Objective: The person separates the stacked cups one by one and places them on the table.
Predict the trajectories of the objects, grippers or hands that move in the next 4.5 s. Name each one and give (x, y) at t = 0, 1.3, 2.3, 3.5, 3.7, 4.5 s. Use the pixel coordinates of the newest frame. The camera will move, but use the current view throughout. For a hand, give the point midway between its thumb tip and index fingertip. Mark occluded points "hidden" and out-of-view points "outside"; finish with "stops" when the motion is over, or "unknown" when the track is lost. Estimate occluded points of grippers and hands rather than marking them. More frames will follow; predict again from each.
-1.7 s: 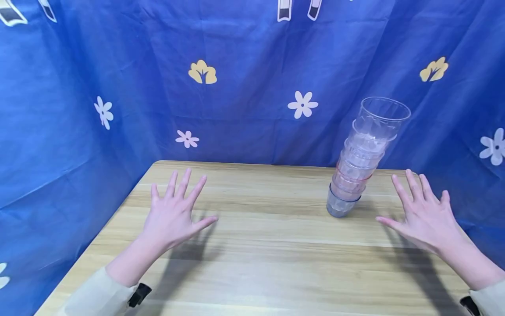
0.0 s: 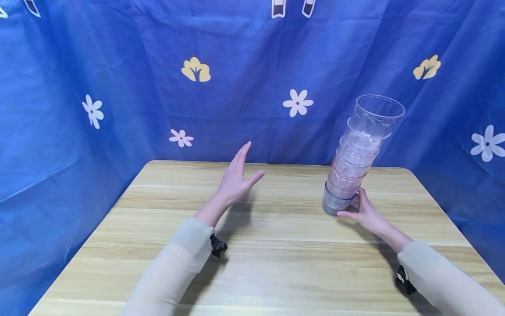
clear plastic cup: (375, 121) (375, 121) (376, 120) (368, 91) (345, 97) (259, 162)
left hand: (244, 156) (324, 116) (356, 115) (346, 88) (325, 95) (243, 163)

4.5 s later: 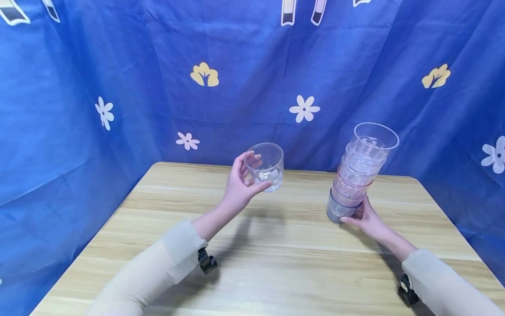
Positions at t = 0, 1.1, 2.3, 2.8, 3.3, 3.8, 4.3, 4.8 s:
clear plastic cup: (265, 167) (219, 178) stops
left hand: (249, 167) (203, 177) (202, 179) (194, 175) (210, 161) (263, 157) (311, 142) (343, 144)

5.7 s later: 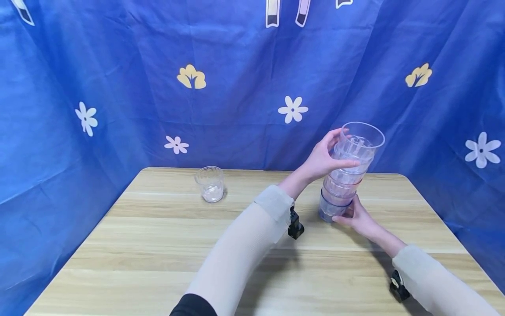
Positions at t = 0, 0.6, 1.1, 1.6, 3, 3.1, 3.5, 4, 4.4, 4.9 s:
clear plastic cup: (358, 146) (358, 145) (358, 143) (353, 126) (272, 176) (267, 179) (258, 184) (247, 185) stops
left hand: (341, 145) (341, 146) (340, 143) (335, 127) (256, 177) (251, 181) (242, 185) (232, 185) stops

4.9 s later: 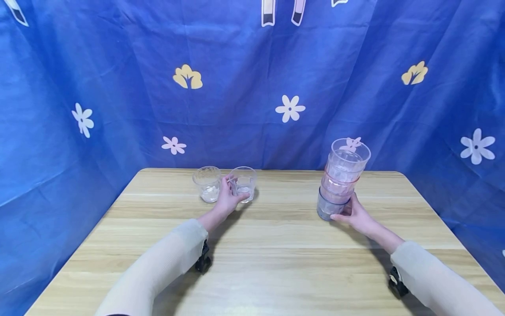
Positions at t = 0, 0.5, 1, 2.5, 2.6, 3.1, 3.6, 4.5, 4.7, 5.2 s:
left hand: (227, 185) (226, 180) (233, 165) (322, 159) (324, 158) (330, 157) (332, 156) (332, 155) (332, 155) (334, 148)

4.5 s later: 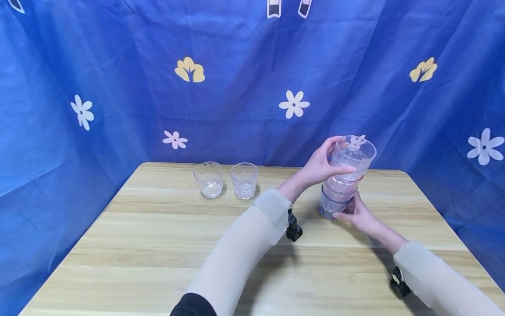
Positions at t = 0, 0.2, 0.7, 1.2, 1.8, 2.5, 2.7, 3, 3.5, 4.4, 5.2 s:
clear plastic cup: (353, 156) (352, 156) (355, 150) (355, 135) (303, 129) (282, 170) (282, 176) (282, 181) stops
left hand: (336, 153) (337, 153) (339, 146) (336, 130) (287, 127) (266, 169) (266, 174) (267, 179) (266, 181) (263, 176) (282, 159)

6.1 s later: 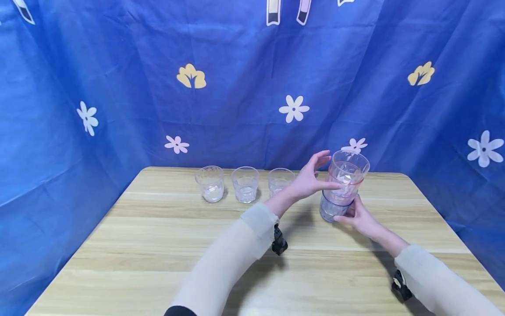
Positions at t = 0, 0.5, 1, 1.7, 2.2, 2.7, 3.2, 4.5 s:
clear plastic cup: (347, 170) (347, 171) (348, 171) (347, 170) (348, 167) (340, 150) (303, 154) (221, 201)
left hand: (322, 168) (329, 169) (334, 168) (333, 167) (333, 165) (324, 148) (287, 152) (204, 201)

